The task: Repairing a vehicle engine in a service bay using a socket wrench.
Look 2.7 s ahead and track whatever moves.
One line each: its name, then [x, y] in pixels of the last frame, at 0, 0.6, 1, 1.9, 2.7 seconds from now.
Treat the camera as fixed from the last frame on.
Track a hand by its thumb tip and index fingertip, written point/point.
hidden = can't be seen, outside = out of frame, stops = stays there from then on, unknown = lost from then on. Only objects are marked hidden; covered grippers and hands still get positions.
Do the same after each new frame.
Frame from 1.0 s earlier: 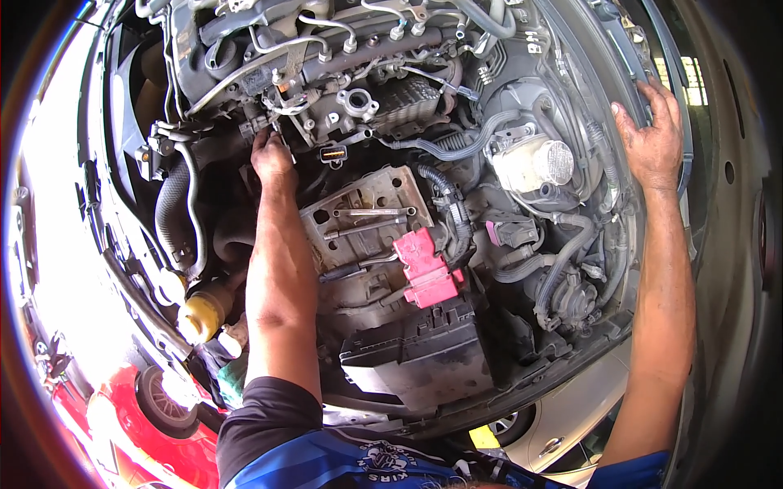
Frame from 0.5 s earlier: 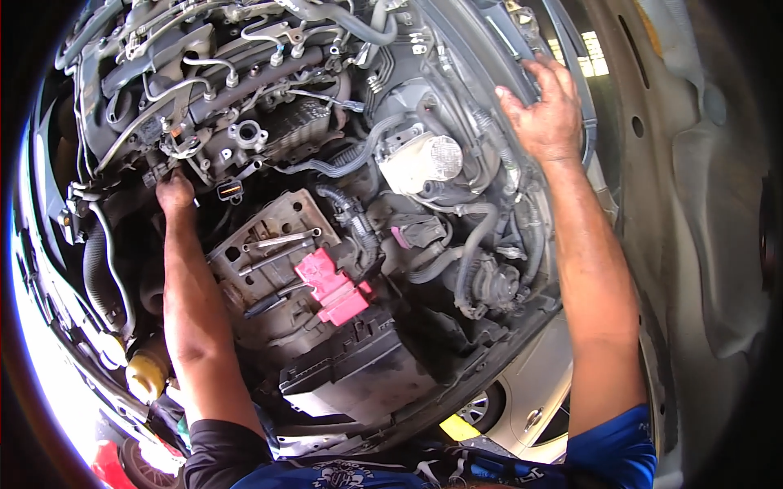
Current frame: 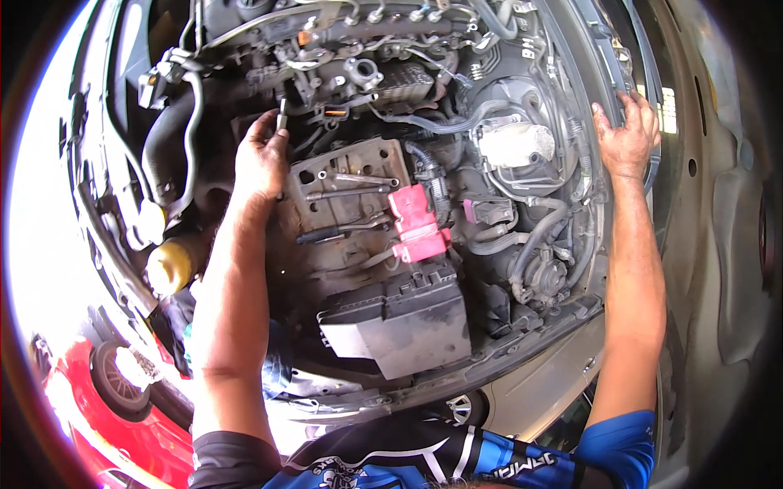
chrome socket wrench: [281, 121] [377, 200] [380, 229] [350, 187] [347, 186]
small dark bolt: [284, 105] [403, 182] [405, 217] [627, 174] [600, 43]
left hand: [285, 132]/[281, 115] [374, 218]/[387, 187] [372, 243]/[392, 218] [347, 201]/[352, 173] [344, 198]/[349, 169]
right hand: [598, 107]/[620, 91] [554, 123]/[576, 95] [409, 225]/[410, 211] [620, 165]/[627, 164] [601, 51]/[603, 44]

